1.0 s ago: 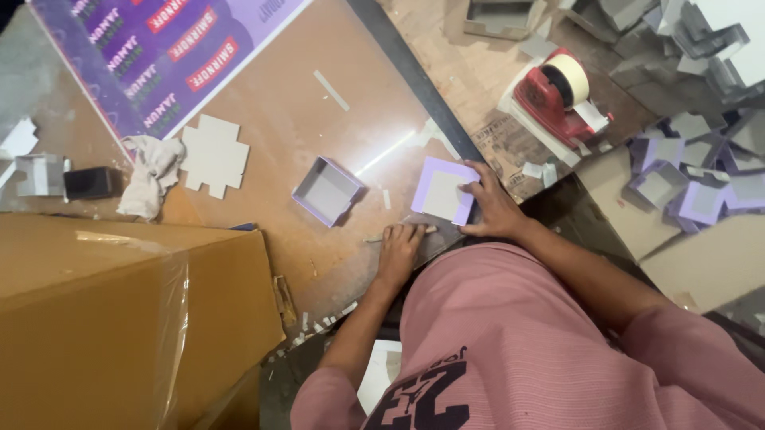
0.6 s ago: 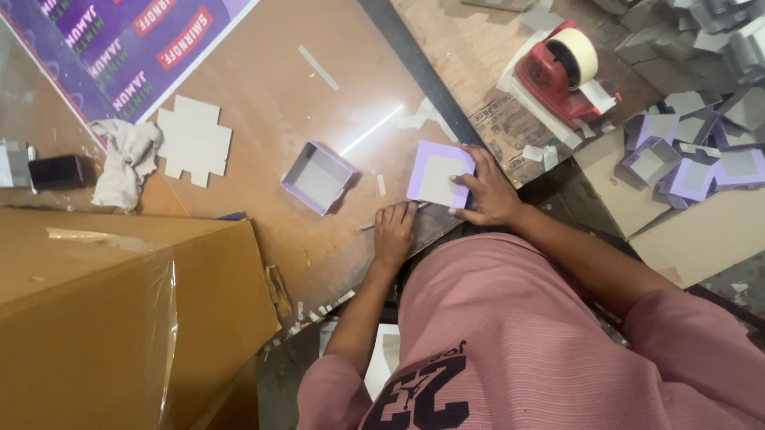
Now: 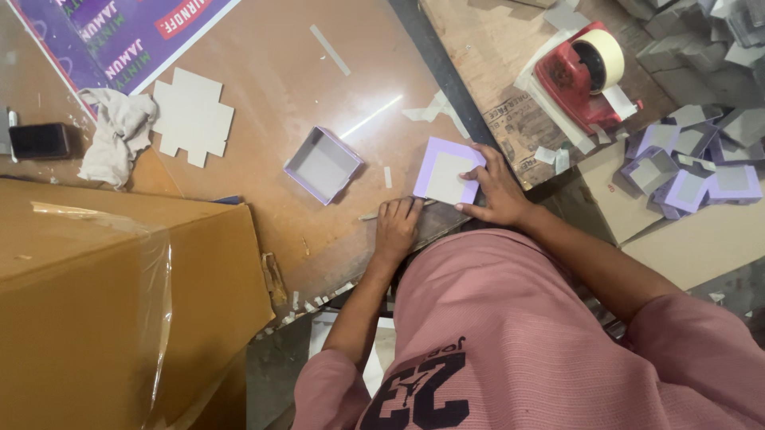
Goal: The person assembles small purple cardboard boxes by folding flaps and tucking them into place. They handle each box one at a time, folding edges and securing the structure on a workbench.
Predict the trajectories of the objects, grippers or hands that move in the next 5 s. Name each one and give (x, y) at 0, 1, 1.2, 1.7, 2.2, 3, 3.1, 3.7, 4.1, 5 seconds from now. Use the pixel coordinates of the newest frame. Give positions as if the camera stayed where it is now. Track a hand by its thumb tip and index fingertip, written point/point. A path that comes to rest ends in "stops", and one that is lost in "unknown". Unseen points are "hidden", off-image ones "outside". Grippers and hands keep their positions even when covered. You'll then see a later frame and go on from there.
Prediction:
small purple cardboard box: (449, 173) (447, 170) (445, 172) (611, 229) hidden hidden hidden hidden hidden hidden
small purple cardboard box: (324, 165) (324, 165) (324, 165) (324, 165) (324, 165) (346, 207) (355, 202) (358, 197) (363, 199) (370, 201)
flat wooden folding stick: (398, 210) (397, 211) (395, 213) (393, 209) (388, 228) (302, 243) (309, 223) (351, 212) (368, 220) (379, 224)
left hand: (413, 213)/(419, 197) (415, 214)/(419, 197) (410, 215)/(415, 196) (407, 212)/(411, 192) (394, 225)/(396, 207) (303, 247)/(286, 229) (309, 229)/(297, 211) (354, 221)/(353, 193) (362, 229)/(360, 200) (373, 235)/(372, 208)
right hand: (458, 209)/(465, 173) (456, 207)/(467, 175) (458, 212)/(459, 165) (629, 265)/(636, 219) (532, 211)/(543, 190) (372, 210)/(373, 212) (381, 205)/(379, 210) (386, 201)/(379, 205) (388, 201)/(381, 202) (394, 211)/(384, 212)

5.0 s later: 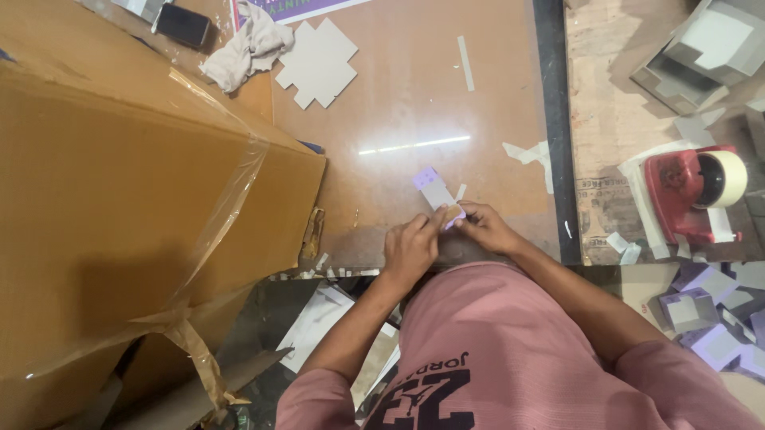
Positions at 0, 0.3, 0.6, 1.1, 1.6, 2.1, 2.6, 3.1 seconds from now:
small purple cardboard box: (440, 199) (442, 197) (444, 197) (446, 194) (444, 194) (456, 173) (457, 192) (457, 190)
flat wooden folding stick: (445, 219) (414, 172) (420, 173) (424, 174) (428, 186) (444, 205) (469, 207) (459, 198)
left hand: (434, 226)/(447, 202) (408, 182)/(413, 155) (415, 184)/(420, 160) (415, 185)/(422, 161) (423, 197)/(427, 176) (440, 209)/(442, 189) (459, 220)/(472, 198) (450, 210)/(471, 187)
right hand: (456, 218)/(446, 216) (459, 212)/(448, 210) (458, 213)/(449, 213) (458, 212)/(449, 209) (458, 208)/(446, 199) (462, 212)/(453, 192) (469, 210)/(458, 206) (472, 214)/(462, 199)

